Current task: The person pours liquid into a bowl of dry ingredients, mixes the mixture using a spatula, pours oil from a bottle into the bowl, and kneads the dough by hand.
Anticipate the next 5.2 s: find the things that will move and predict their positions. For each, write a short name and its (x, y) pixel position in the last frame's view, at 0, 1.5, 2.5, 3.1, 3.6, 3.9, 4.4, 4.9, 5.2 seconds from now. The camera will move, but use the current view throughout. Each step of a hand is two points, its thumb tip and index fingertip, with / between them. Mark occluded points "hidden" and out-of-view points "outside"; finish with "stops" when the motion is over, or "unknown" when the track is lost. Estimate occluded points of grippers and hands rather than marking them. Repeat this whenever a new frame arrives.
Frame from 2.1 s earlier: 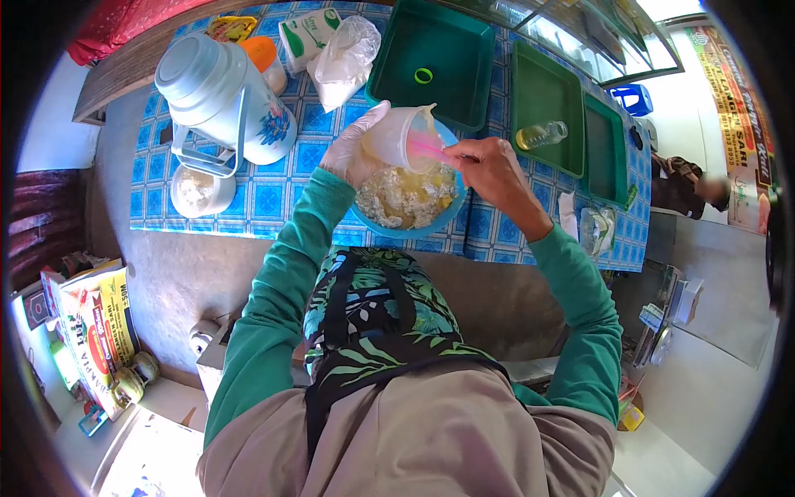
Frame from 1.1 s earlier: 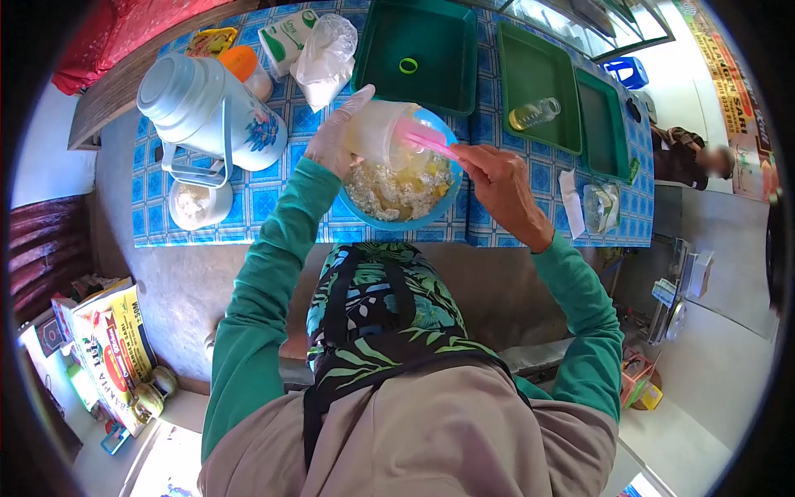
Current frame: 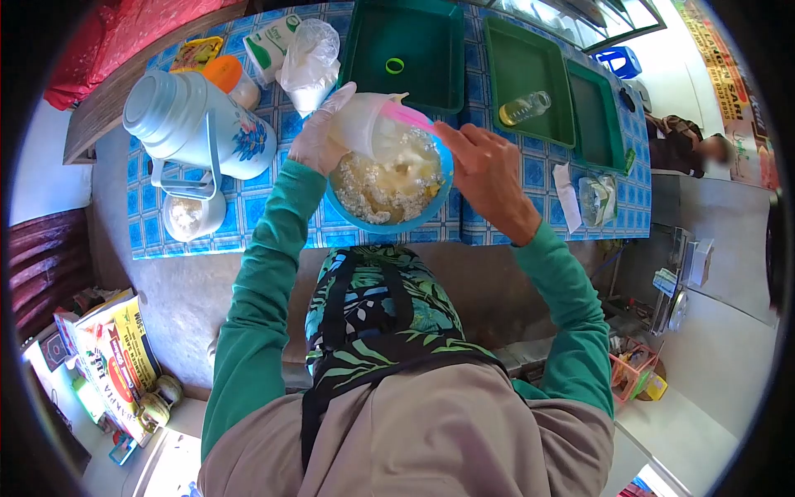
clear plastic measuring cup: (366, 125) (444, 77) (432, 80) stops
pink spatula: (417, 121) (458, 86) (401, 163) (425, 161) (396, 180) (369, 167) (425, 164) (391, 179) (394, 145)
left hand: (348, 90)/(358, 90) (424, 58)/(438, 72) (315, 158)/(313, 151) (318, 159)/(320, 156) (315, 159)/(322, 157) (314, 158)/(321, 159) (313, 158)/(319, 159) (307, 163)/(317, 162) (307, 162)/(317, 162)
right hand: (455, 145)/(441, 129) (468, 89)/(468, 98) (400, 157)/(406, 158) (437, 164)/(440, 162) (399, 183)/(401, 190) (378, 173)/(375, 167) (439, 167)/(444, 165) (397, 179)/(402, 183) (402, 158)/(403, 151)

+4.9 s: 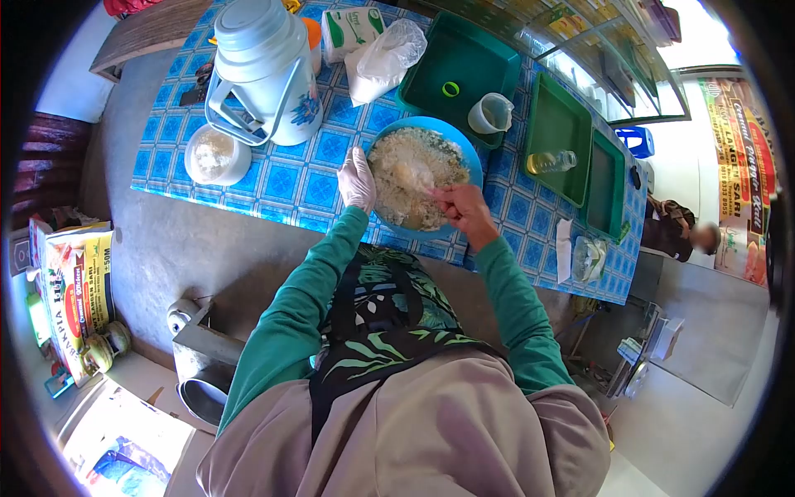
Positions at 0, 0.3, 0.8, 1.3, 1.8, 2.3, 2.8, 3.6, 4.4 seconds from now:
pink spatula: (427, 189) (441, 159) (455, 166) (435, 187) (429, 149) (441, 150) (452, 136) (441, 198) (439, 184)
right hand: (433, 190)/(436, 195) (445, 172)/(446, 167) (473, 175)/(464, 162) (446, 194)/(447, 193) (448, 150)/(437, 149) (470, 154)/(454, 146) (463, 136)/(465, 134) (446, 197)/(458, 203) (438, 185)/(444, 195)

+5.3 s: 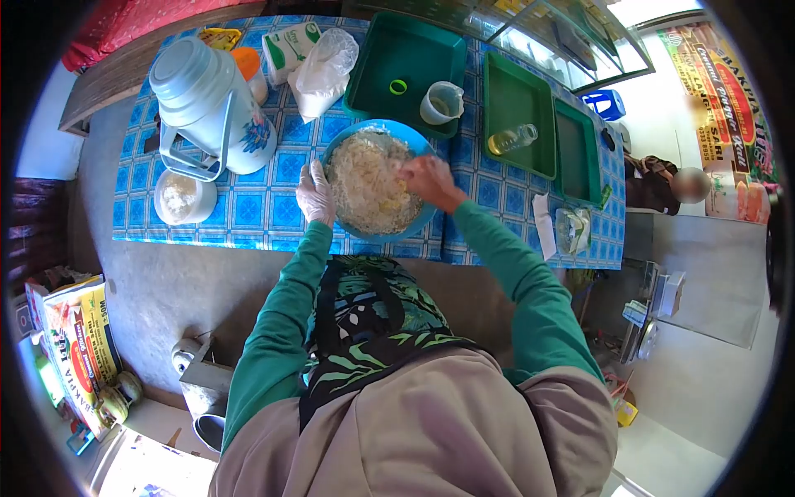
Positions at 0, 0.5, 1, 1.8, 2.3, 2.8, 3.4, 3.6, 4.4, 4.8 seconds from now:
pink spatula: (400, 170) (414, 203) (375, 199) (412, 179) (411, 186) (397, 137) (389, 176) (398, 144) (387, 165) (394, 162)
left hand: (316, 160)/(306, 166) (326, 145)/(327, 148) (323, 145)/(327, 144) (323, 145)/(323, 144) (321, 145)/(322, 144) (320, 144)/(323, 145) (320, 146)/(322, 146) (320, 146)/(325, 146) (327, 145)/(324, 146) (327, 146)/(321, 146)
right hand: (403, 174)/(403, 175) (421, 200)/(430, 200) (381, 198)/(375, 202) (421, 195)/(420, 192) (429, 203)/(426, 196) (408, 133)/(407, 132) (409, 176)/(410, 176) (417, 149)/(418, 150) (389, 166)/(393, 168) (415, 164)/(413, 167)

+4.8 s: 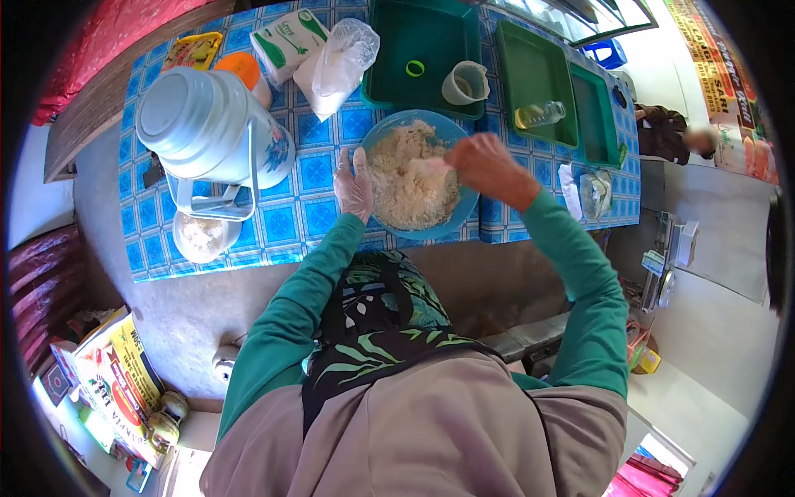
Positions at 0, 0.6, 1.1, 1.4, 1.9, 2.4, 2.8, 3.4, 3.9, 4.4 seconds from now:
pink spatula: (440, 165) (426, 196) (441, 164) (451, 172) (434, 134) (434, 197) (428, 173) (468, 167) (421, 211) (444, 189)
right hand: (462, 166)/(461, 169) (430, 196)/(428, 199) (451, 179)/(451, 166) (461, 181)/(457, 176) (457, 134)/(458, 134) (433, 204)/(434, 206) (429, 181)/(430, 180) (472, 153)/(472, 147) (421, 219)/(424, 217) (449, 192)/(449, 195)

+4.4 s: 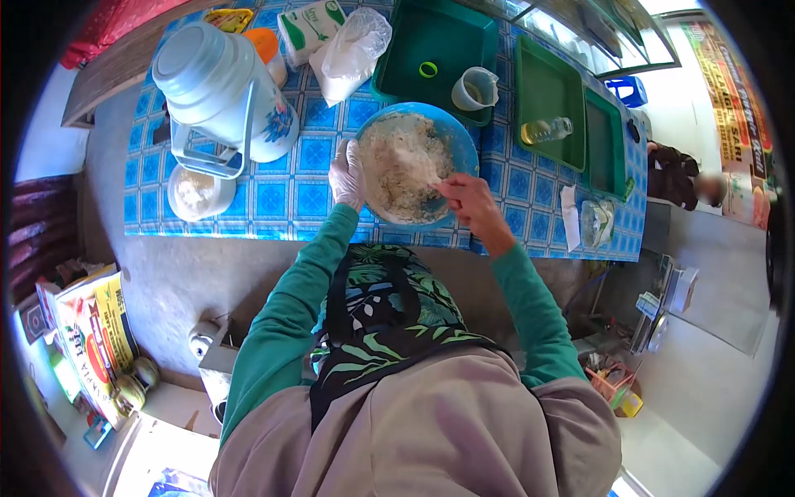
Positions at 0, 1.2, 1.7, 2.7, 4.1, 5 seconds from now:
pink spatula: (435, 184) (390, 123) (402, 133) (422, 135) (404, 132) (450, 134)
left hand: (354, 141)/(351, 139) (352, 101)/(377, 116) (328, 122)/(362, 122) (335, 126)/(363, 125) (310, 136)/(363, 125) (363, 135)/(363, 121)
right hand: (440, 187)/(440, 191) (398, 127)/(395, 124) (416, 134)/(408, 132) (433, 137)/(430, 132) (423, 130)/(414, 129) (472, 143)/(469, 138)

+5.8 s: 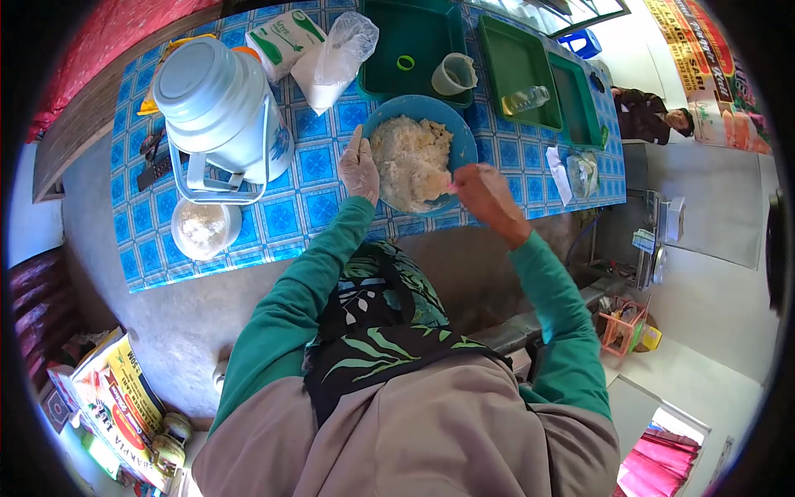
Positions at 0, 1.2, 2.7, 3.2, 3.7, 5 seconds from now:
pink spatula: (445, 185) (401, 192) (441, 174) (432, 165) (422, 147) (452, 147)
right hand: (459, 183)/(464, 185) (403, 204)/(404, 198) (447, 175)/(450, 174) (439, 162)/(441, 167) (425, 157)/(427, 159) (468, 159)/(466, 153)

